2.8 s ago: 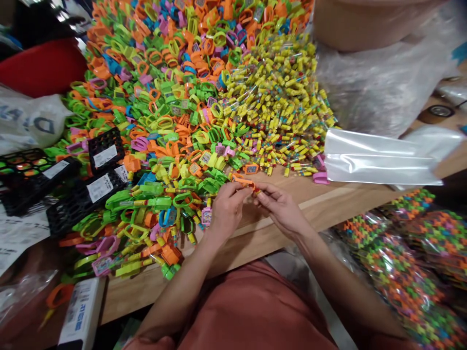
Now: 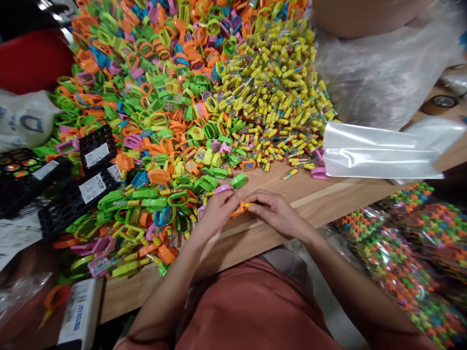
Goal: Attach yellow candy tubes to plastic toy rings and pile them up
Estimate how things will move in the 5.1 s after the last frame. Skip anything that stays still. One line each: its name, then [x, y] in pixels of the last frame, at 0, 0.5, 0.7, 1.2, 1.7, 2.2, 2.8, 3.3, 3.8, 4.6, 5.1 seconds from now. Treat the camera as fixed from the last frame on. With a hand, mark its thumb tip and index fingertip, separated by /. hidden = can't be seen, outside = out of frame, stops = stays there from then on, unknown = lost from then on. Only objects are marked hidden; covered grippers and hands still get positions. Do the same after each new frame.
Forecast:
orange toy ring: [238, 209] [165, 182] stops
green toy ring: [239, 181] [239, 181] [243, 179] [246, 178] [248, 180] [237, 185] [155, 161] hidden hidden hidden hidden
yellow candy tube: [290, 174] [282, 177] [280, 178] [256, 187] [258, 190] [249, 190] [157, 166] hidden hidden hidden hidden
green toy ring: hidden hidden hidden hidden hidden hidden hidden [222, 171] [238, 176] [208, 174] hidden
yellow candy tube: hidden hidden hidden hidden hidden hidden [269, 167] [259, 182] [249, 186] [209, 190] hidden
left hand: [241, 191]/[231, 206] [223, 171]/[223, 172] [242, 180]/[244, 181] [247, 189]/[256, 186] [247, 190]/[257, 189] [235, 197]/[247, 194] [167, 170]/[169, 161] [224, 176]/[226, 178] [241, 181]/[236, 181] [209, 183]/[205, 183] [207, 180]/[218, 179]
right hand: [249, 203]/[243, 202] [287, 175]/[286, 175] [276, 182]/[275, 176] [257, 189]/[253, 185] [256, 194]/[253, 188] [248, 195]/[242, 191] [271, 168]/[262, 169] [258, 183]/[256, 184] [250, 187]/[244, 188] [259, 187]/[254, 181] [273, 162]/[270, 161]

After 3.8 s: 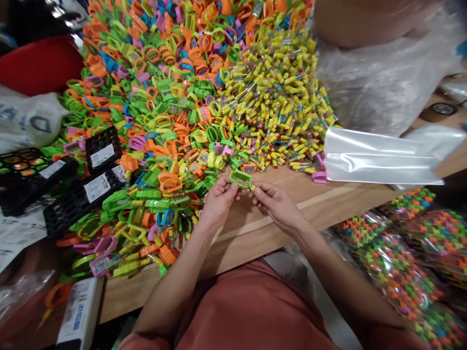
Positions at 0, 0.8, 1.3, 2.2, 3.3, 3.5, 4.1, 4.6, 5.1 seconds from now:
green toy ring: [241, 179] [212, 176] hidden hidden hidden hidden hidden hidden hidden
yellow candy tube: [252, 189] [213, 191] hidden hidden hidden hidden hidden hidden hidden
green toy ring: hidden hidden hidden [228, 184] [251, 184] [252, 183] [247, 182] [246, 188] [97, 175]
yellow candy tube: hidden hidden [274, 164] [272, 177] [261, 184] [259, 186] [258, 191] [257, 196] hidden
left hand: [244, 183]/[239, 183] [213, 184]/[209, 185] [210, 182]/[221, 181] [221, 184]/[226, 178] [250, 187]/[248, 189] [251, 191]/[250, 189] [251, 192]/[257, 194] [248, 197]/[252, 200] [224, 205]/[225, 191]
right hand: [253, 190]/[246, 191] [261, 190]/[257, 184] [275, 166]/[272, 165] [276, 185]/[265, 171] [257, 190]/[252, 186] [257, 190]/[253, 184] [258, 194]/[251, 187] [254, 198]/[249, 196] [270, 180]/[263, 179]

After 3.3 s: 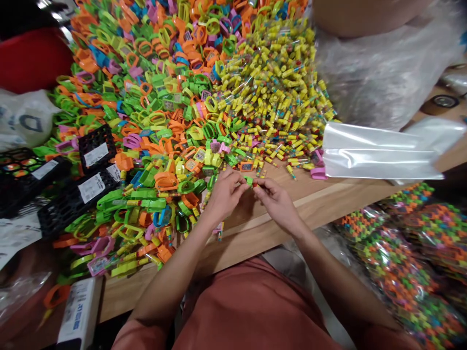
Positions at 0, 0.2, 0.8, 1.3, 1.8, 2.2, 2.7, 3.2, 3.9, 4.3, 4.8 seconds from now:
green toy ring: [248, 181] [250, 180] [244, 179] [243, 186] [89, 176] [71, 166] stops
yellow candy tube: [258, 182] [256, 183] [255, 189] [254, 194] hidden hidden hidden hidden hidden hidden hidden
bunch of toy rings with candy tubes: hidden hidden hidden [192, 203] [192, 203] [188, 196] [155, 200] [163, 198] stops
green toy ring: hidden hidden hidden hidden hidden [213, 180] [213, 180] [211, 177] [238, 185] stops
yellow candy tube: hidden hidden hidden hidden [259, 178] [257, 181] [257, 184] [254, 176] [245, 192] stops
left hand: [247, 185]/[245, 187] [248, 188]/[247, 187] [248, 190]/[254, 191] [244, 194]/[249, 198] [221, 203]/[221, 189] [218, 211]/[219, 195] [193, 205]/[196, 190] [208, 188]/[217, 182] [232, 193]/[234, 195] [236, 193]/[242, 188] [233, 195]/[243, 191]
right hand: [254, 187]/[249, 183] [253, 187]/[249, 181] [255, 192]/[248, 185] [250, 195]/[246, 194] [267, 176]/[261, 176] [261, 180]/[255, 178] [259, 183]/[254, 183] [258, 187]/[252, 176] [242, 193]/[239, 190] stops

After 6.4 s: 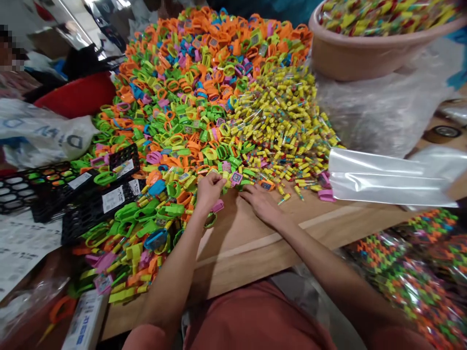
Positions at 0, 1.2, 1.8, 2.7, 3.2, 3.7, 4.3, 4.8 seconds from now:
yellow toy ring: [218, 178] [243, 200] hidden hidden hidden hidden hidden hidden
yellow candy tube: [243, 190] [250, 209] hidden hidden hidden hidden hidden hidden
green toy ring: hidden [245, 188] [245, 188] [253, 196] [253, 198] [254, 200] hidden hidden
yellow candy tube: [284, 199] [284, 199] [295, 217] [265, 204] [263, 208] [263, 207] hidden hidden
pink toy ring: [236, 178] [236, 178] [236, 178] [236, 178] [236, 178] [236, 178] [233, 183] [248, 185]
yellow candy tube: hidden hidden hidden hidden hidden [300, 193] [295, 190] [269, 197]
left hand: [225, 180]/[223, 184] [244, 205]/[240, 208] [207, 185]/[209, 185] [256, 207]/[265, 204] [253, 207]/[262, 206] [255, 210]/[262, 210] [227, 184]/[231, 184] [251, 188]/[248, 188]
right hand: [249, 198]/[239, 196] [245, 211]/[244, 210] [294, 215]/[294, 216] [264, 207]/[259, 201] [264, 211]/[258, 203] [261, 209]/[257, 208] [295, 193]/[293, 186] [267, 199]/[263, 193]

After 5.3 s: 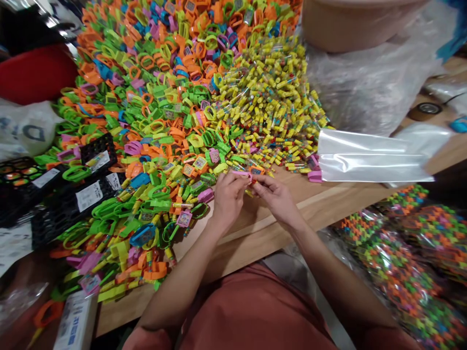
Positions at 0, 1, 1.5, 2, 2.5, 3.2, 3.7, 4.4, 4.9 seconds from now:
pink toy ring: [243, 176] [207, 185] [120, 192] stops
yellow candy tube: [251, 191] [227, 192] hidden hidden hidden hidden hidden hidden hidden
yellow toy ring: hidden hidden [220, 170] [233, 175] [231, 174] [235, 183] [137, 192] stops
yellow candy tube: hidden [232, 181] [231, 175] [245, 177] [242, 184] [245, 192] hidden hidden hidden
green toy ring: hidden hidden hidden hidden hidden hidden [208, 180] [228, 182] [238, 182]
left hand: [245, 182]/[252, 181] [210, 194]/[215, 195] [217, 168]/[219, 169] [229, 178]/[233, 175] [234, 186]/[240, 181] [236, 192]/[245, 192] [189, 177]/[190, 180] [220, 180]/[224, 180] [237, 190]/[238, 193]
right hand: [252, 186]/[247, 178] [249, 194]/[245, 189] [229, 188]/[227, 187] [245, 180]/[239, 174] [243, 185]/[238, 182] [241, 192]/[240, 190] [248, 197]/[248, 199] [256, 189]/[254, 180] [257, 188]/[253, 183]

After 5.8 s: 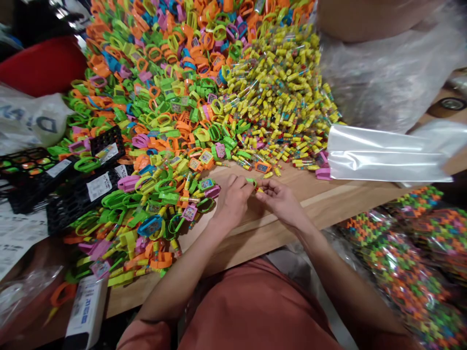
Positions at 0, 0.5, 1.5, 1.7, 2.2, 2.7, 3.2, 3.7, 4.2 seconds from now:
orange toy ring: hidden hidden hidden [210, 161] [225, 161] [243, 173] [251, 178] [141, 163] [107, 165]
yellow candy tube: hidden hidden [267, 180] [269, 179] [259, 179] [253, 183] [258, 187] [150, 162] hidden
yellow candy tube: hidden hidden [239, 180] [239, 180] [266, 205] [287, 209] [310, 214] [313, 212] [283, 190]
left hand: [248, 189]/[251, 191] [242, 194]/[247, 198] [210, 160]/[215, 162] [202, 158]/[208, 160] [227, 168]/[225, 165] [246, 184]/[252, 180] [251, 188]/[258, 188] [175, 165]/[171, 161] [263, 178]/[262, 181]
right hand: [254, 195]/[254, 186] [250, 197]/[247, 191] [266, 182]/[264, 175] [268, 181]/[265, 174] [256, 181]/[252, 177] [253, 185]/[248, 181] [253, 187]/[251, 187] [317, 217]/[304, 217] [280, 193]/[276, 191]

